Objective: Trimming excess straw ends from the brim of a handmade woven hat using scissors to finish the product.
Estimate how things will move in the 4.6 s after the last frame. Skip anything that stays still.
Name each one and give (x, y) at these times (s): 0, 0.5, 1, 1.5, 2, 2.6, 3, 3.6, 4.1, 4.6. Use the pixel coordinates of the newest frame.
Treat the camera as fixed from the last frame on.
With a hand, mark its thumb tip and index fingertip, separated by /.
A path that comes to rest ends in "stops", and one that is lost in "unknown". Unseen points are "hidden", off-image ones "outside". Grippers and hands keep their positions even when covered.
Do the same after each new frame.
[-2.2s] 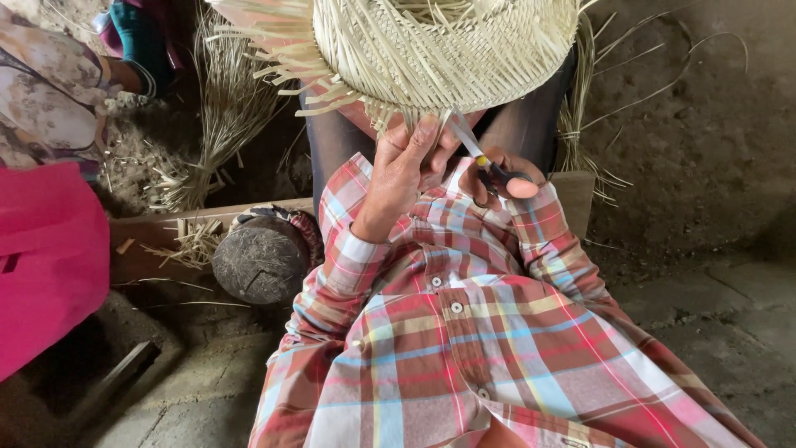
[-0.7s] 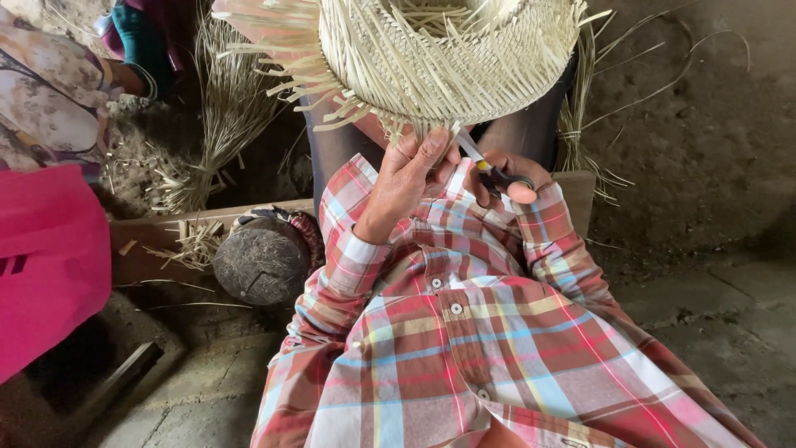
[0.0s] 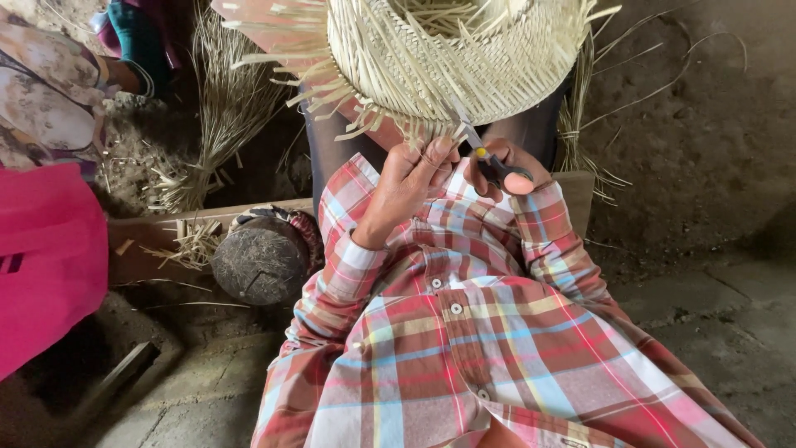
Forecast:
black-handled scissors: (481, 154) (484, 153) (484, 151) (489, 152) (495, 169) (495, 168) (485, 155) (483, 148) (495, 171) (484, 160)
left hand: (439, 138)/(455, 162) (445, 133)/(446, 170) (446, 131)/(443, 175) (448, 132)/(449, 161) (449, 132)/(448, 160) (448, 130)/(449, 162) (449, 135)/(452, 161) (452, 136)/(453, 158) (454, 134)/(456, 154) (461, 131)/(461, 161)
right hand: (527, 185)/(484, 185) (516, 184)/(483, 179) (521, 180)/(481, 164) (531, 181)/(488, 180) (540, 200)/(496, 198) (539, 198)/(488, 184) (538, 181)/(486, 187) (529, 180)/(487, 193) (549, 199)/(496, 197) (529, 200)/(479, 185)

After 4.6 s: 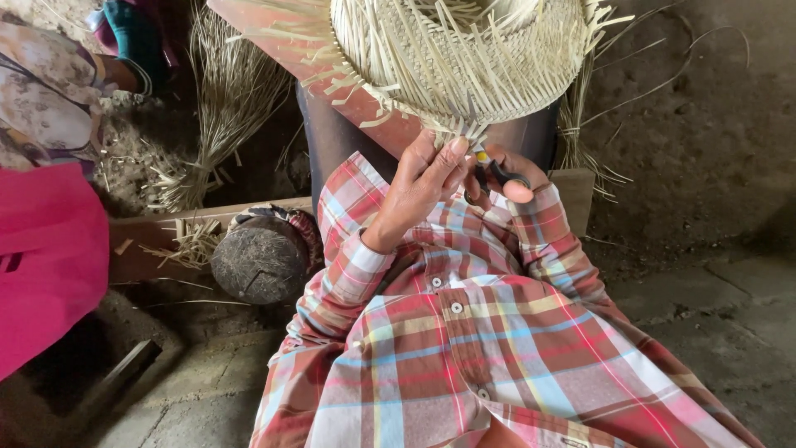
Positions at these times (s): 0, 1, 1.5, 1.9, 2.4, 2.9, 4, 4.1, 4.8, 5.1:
left hand: (461, 130)/(461, 159) (453, 131)/(452, 159) (464, 134)/(462, 164) (457, 136)/(456, 164) (465, 136)/(465, 161) (452, 133)/(451, 155) (464, 139)/(461, 160) (468, 141)/(464, 160) (476, 135)/(468, 167) (469, 140)/(467, 161)
right hand: (528, 198)/(479, 183) (534, 205)/(484, 199) (522, 201)/(472, 166) (529, 204)/(480, 188) (525, 200)/(472, 186) (514, 191)/(476, 174) (530, 205)/(482, 204) (526, 203)/(480, 199) (510, 196)/(476, 193) (506, 201)/(475, 196)

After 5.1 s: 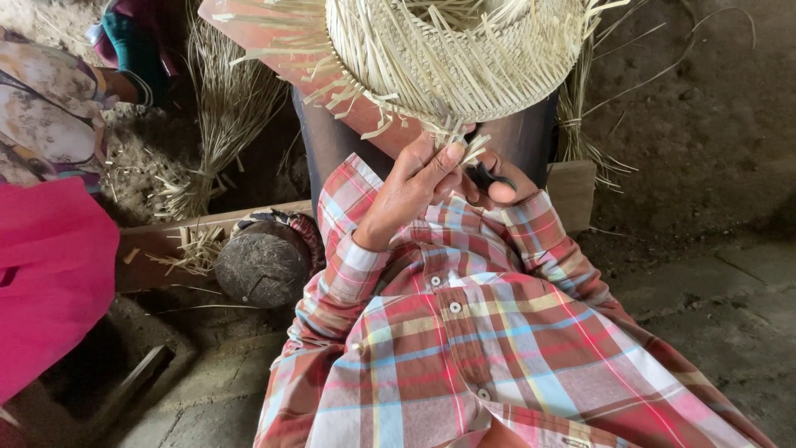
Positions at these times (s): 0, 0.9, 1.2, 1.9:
left hand: (459, 137)/(459, 158) (463, 131)/(454, 178) (462, 132)/(459, 165) (443, 154)/(449, 159)
right hand: (504, 196)/(474, 192) (517, 198)/(476, 207) (504, 195)/(467, 180) (499, 176)/(477, 179)

